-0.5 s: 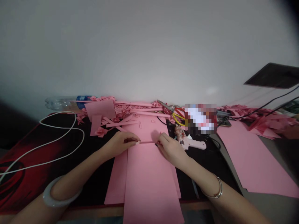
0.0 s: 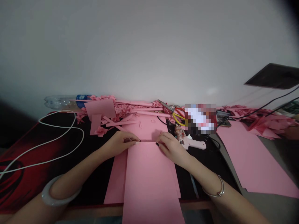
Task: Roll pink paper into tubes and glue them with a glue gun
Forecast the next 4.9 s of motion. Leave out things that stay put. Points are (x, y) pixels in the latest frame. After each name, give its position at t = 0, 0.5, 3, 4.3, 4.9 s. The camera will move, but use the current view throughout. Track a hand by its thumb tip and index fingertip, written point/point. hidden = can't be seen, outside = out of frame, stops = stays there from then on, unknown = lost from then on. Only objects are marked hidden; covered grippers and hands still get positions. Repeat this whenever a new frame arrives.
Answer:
pink paper sheet: (150, 177) (146, 171) stops
right hand: (160, 143)/(157, 145) (160, 141)/(155, 142) (152, 151)/(149, 142) (155, 140)/(155, 141) (156, 142)/(154, 142)

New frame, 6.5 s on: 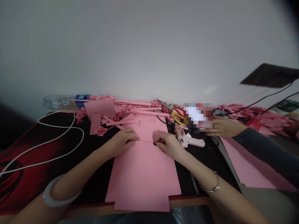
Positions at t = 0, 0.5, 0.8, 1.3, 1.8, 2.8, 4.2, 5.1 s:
pink paper sheet: (144, 170) (145, 168) (145, 167) (145, 167) (145, 167) (146, 164) (148, 166) (147, 167)

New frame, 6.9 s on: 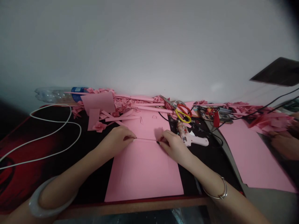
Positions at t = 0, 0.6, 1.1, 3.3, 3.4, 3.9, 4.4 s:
left hand: (132, 137)/(135, 140) (134, 137)/(135, 143) (133, 141)/(129, 150) unknown

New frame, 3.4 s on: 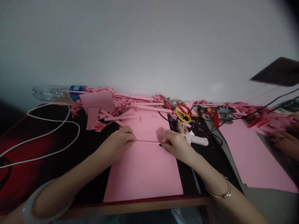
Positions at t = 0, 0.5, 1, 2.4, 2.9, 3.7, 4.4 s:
pink paper sheet: (148, 159) (148, 157) (149, 157) (149, 156) (148, 155) (149, 145) (150, 147)
right hand: (165, 143)/(165, 145) (166, 142)/(162, 144) (166, 144)/(163, 147) (166, 143)/(163, 144) (165, 143)/(162, 143) (162, 135)/(160, 134) (163, 134)/(164, 137)

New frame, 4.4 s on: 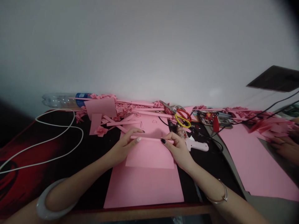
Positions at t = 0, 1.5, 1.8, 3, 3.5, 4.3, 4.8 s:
pink paper sheet: (150, 152) (149, 150) (150, 149) (149, 146) stops
left hand: (139, 137)/(142, 133) (142, 140)/(141, 142) (142, 142)/(142, 143) (142, 141)/(145, 142) (141, 143)/(145, 140) (143, 142)/(143, 142) (143, 142)/(145, 140)
right hand: (163, 139)/(164, 142) (160, 143)/(160, 142) (161, 141)/(159, 141) (162, 141)/(156, 142) (162, 140)/(159, 140) (164, 139)/(160, 142) (161, 141)/(157, 141)

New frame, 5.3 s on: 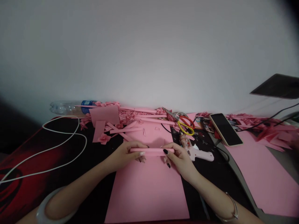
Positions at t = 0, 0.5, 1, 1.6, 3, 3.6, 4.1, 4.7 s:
pink paper sheet: (152, 152) (153, 158) (153, 159) (151, 156) (150, 156) (150, 159) (149, 155) (146, 160)
left hand: (145, 152)/(148, 150) (144, 158)/(144, 161) (142, 158)/(143, 160) (142, 160)/(141, 159) (142, 160)/(135, 163) (145, 164)/(138, 167) (144, 161)/(134, 163) (139, 162)/(133, 164)
right hand: (164, 150)/(162, 149) (163, 164)/(163, 155) (165, 164)/(161, 160) (162, 158)/(159, 156) (167, 161)/(164, 157) (168, 161)/(166, 164) (172, 158)/(169, 150) (163, 163)/(156, 160)

